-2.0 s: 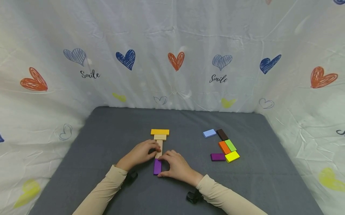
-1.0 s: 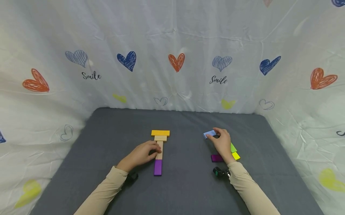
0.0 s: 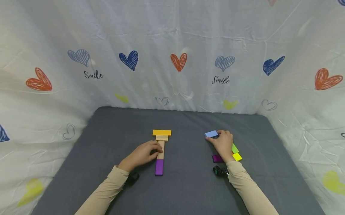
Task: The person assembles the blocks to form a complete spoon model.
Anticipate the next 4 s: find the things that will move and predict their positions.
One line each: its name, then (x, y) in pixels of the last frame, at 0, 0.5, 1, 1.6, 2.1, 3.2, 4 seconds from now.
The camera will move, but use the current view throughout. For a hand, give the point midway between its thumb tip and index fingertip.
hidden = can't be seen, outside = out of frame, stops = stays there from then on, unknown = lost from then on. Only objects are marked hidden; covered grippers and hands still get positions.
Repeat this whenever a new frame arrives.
light blue block: (211, 134) (211, 134) (210, 134) (190, 148) (166, 177) (158, 184) (158, 184)
right hand: (211, 136) (211, 136) (210, 136) (189, 150) (165, 179) (157, 185) (157, 188)

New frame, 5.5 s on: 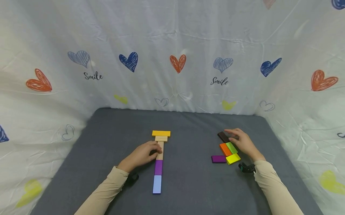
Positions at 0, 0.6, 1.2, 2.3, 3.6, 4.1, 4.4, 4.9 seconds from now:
dark brown block: (223, 137) (224, 137) (223, 136) (223, 137) (204, 132) (189, 129) (181, 128) (173, 125)
right hand: (226, 135) (224, 136) (223, 136) (223, 137) (204, 132) (187, 129) (180, 127) (172, 125)

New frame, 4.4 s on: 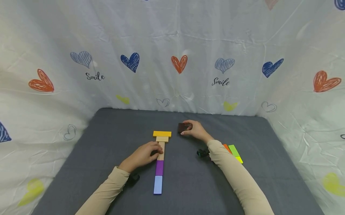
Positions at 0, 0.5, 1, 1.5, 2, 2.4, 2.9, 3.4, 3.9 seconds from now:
dark brown block: (182, 128) (174, 126) (172, 127) stops
right hand: (181, 128) (173, 126) (172, 126) (172, 127) (172, 127) (171, 127) (173, 127) (185, 133) (205, 142)

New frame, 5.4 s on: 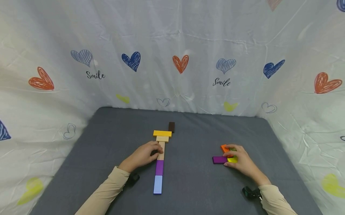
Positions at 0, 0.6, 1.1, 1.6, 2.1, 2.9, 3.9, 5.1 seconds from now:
dark purple block: (220, 160) (209, 152) (193, 140) (177, 131) (168, 128) (163, 128) stops
right hand: (223, 162) (211, 153) (194, 141) (179, 133) (169, 128) (164, 128) stops

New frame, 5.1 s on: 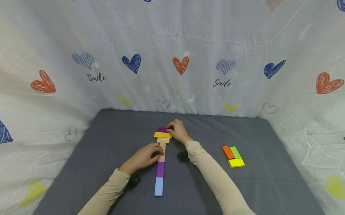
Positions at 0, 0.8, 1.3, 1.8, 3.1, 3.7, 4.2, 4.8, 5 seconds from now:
right hand: (166, 129) (168, 126) (176, 126) (184, 135) (225, 151) (229, 156) (227, 155) (227, 154) (226, 152)

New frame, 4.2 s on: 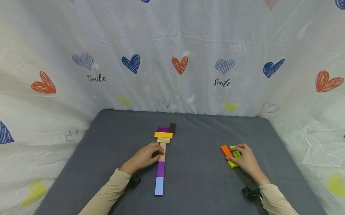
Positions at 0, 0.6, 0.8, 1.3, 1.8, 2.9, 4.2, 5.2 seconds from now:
orange block: (226, 152) (225, 150) (224, 147) (209, 141) (190, 136) (163, 123) stops
right hand: (227, 155) (227, 153) (226, 151) (211, 144) (192, 139) (165, 124) stops

